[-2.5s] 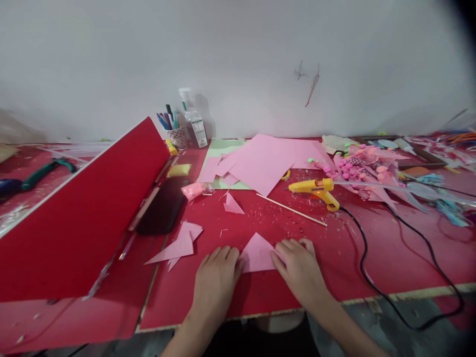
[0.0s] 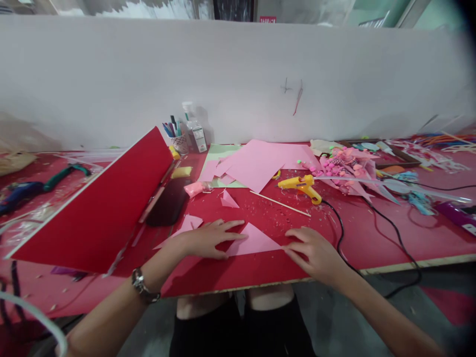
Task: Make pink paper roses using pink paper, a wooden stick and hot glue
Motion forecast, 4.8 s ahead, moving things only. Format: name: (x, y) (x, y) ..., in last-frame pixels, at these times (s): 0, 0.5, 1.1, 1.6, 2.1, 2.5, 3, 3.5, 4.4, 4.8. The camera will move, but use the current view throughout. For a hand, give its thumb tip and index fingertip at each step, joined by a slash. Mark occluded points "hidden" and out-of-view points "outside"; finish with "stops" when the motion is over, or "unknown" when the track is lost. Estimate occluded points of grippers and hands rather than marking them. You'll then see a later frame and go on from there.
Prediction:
pink origami paper: (254, 242) (253, 234) (249, 228) (244, 224) (249, 244) (246, 239) (243, 227) (247, 232) (240, 239) (240, 236)
left hand: (226, 255)/(248, 237) (244, 252)/(251, 228) (240, 215)/(236, 221) (209, 204)/(209, 209) (242, 230)/(234, 239) (231, 230)/(221, 243) (229, 223)/(225, 239) (255, 254)/(225, 207) (221, 220)/(230, 214) (234, 227)/(234, 231)
right hand: (288, 252)/(282, 249) (265, 244)/(261, 240) (257, 215)/(261, 224) (255, 216)/(259, 224) (253, 226)/(255, 233) (276, 218)/(277, 225) (254, 231)/(251, 232) (257, 229)/(255, 225) (268, 236)/(253, 235) (269, 233)/(252, 234)

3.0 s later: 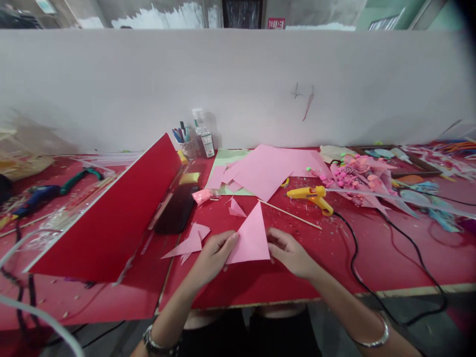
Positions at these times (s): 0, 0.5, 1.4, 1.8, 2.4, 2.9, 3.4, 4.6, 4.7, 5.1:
pink origami paper: (252, 240) (256, 245) (249, 254) (250, 250) (256, 249) (252, 254) (253, 258) (249, 237) (250, 235) (252, 246)
left hand: (238, 235)/(233, 252) (264, 269)/(234, 219) (231, 233)/(239, 225) (243, 241)/(243, 244) (248, 241)/(247, 233) (243, 242)/(241, 249) (236, 245)/(236, 252) (248, 246)/(249, 224) (247, 246)/(250, 226) (244, 250)/(255, 250)
right hand: (264, 246)/(260, 246) (266, 243)/(265, 238) (279, 251)/(263, 250) (279, 248)/(262, 248) (265, 238)/(264, 242) (268, 243)/(268, 247) (271, 244)/(271, 243) (265, 237)/(266, 254) (264, 238)/(264, 255) (251, 270)/(255, 228)

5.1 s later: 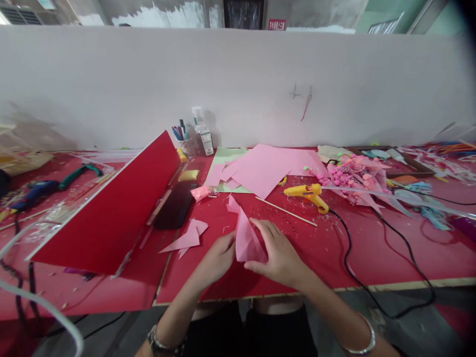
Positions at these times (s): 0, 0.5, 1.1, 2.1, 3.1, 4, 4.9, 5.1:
pink origami paper: (248, 240) (249, 232) (252, 244) (246, 228) (252, 229) (251, 231) (248, 236) (247, 236)
left hand: (240, 244)/(251, 244) (239, 239)/(233, 254) (232, 236)/(221, 257) (241, 231)/(235, 216) (246, 239)/(247, 246) (254, 252)/(251, 247) (249, 239)/(250, 242) (248, 239)/(249, 240)
right hand: (246, 263)/(251, 223) (272, 230)/(267, 224) (287, 242)/(270, 235) (267, 228)/(269, 225) (255, 241)/(252, 249) (256, 243)/(252, 243) (258, 235)/(260, 240) (257, 236)/(261, 235)

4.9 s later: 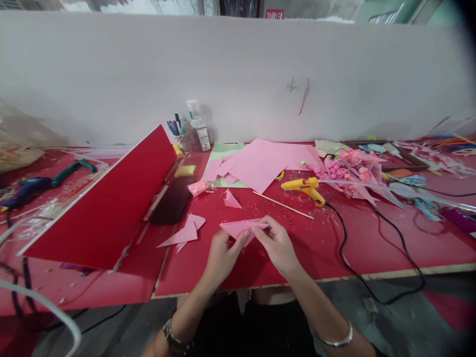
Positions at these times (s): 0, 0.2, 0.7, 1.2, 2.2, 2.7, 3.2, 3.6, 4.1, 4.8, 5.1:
pink origami paper: (245, 229) (244, 229) (242, 228) (244, 235) (254, 240) (260, 238) (254, 240) (251, 240) (249, 239) (252, 232) (247, 218)
left hand: (246, 232)/(247, 235) (245, 232)/(246, 233) (244, 232)/(239, 249) (247, 234)/(241, 254) (247, 232)/(240, 249) (247, 233)/(242, 243) (237, 233)/(239, 235) (233, 230)/(233, 236) (248, 230)/(238, 243) (243, 224)/(239, 250) (238, 212)/(237, 239)
right hand: (255, 228)/(257, 233) (254, 229)/(258, 228) (256, 230)/(249, 220) (249, 235)/(249, 240) (255, 230)/(259, 246) (260, 226)/(262, 238) (260, 227)/(264, 240) (257, 228)/(264, 242) (254, 230)/(250, 235) (255, 230)/(260, 242) (254, 249)/(251, 209)

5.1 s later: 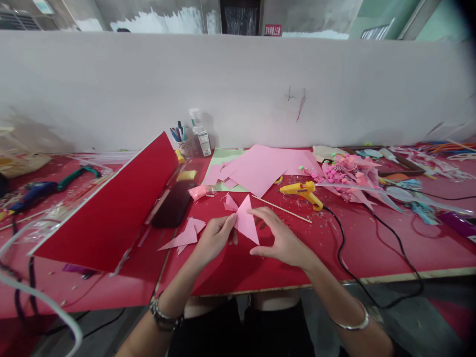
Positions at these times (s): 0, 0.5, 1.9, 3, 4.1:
pink origami paper: (246, 221) (252, 214) (251, 207) (257, 215) (252, 211)
left hand: (237, 215)/(237, 241) (244, 216)/(244, 237) (253, 216)/(254, 228) (258, 224)/(256, 236) (240, 208)/(240, 222)
right hand: (252, 251)/(249, 212) (254, 216)/(253, 217) (255, 209)/(256, 203) (255, 208)/(258, 220) (254, 210)/(254, 215)

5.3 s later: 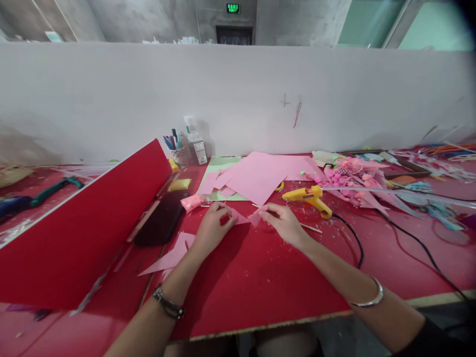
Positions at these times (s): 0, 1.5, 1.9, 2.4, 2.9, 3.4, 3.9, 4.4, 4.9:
pink origami paper: (255, 217) (250, 225) (249, 223) (247, 227) (246, 223) (250, 251) stops
folded pink paper triangle: (237, 217) (241, 215) (239, 215) (227, 211) (229, 211) (227, 214) (234, 213) (235, 215) (242, 220)
thin wooden stick: (299, 223) (299, 223) (299, 223) (299, 223) (299, 223) (276, 217) (284, 225) (267, 211) (275, 214)
left hand: (235, 217)/(233, 222) (238, 224)/(241, 203) (234, 227)/(243, 202) (225, 221)/(231, 199) (225, 217)/(233, 202) (232, 217)/(241, 211) (230, 208)/(238, 203) (239, 213)/(242, 226) (248, 221)/(241, 239)
right hand: (260, 212)/(259, 217) (256, 223)/(254, 217) (260, 221)/(257, 219) (259, 225)/(253, 226) (260, 229)/(253, 217) (286, 224)/(277, 219) (288, 224)/(284, 224) (268, 212)/(260, 209) (266, 221)/(260, 218)

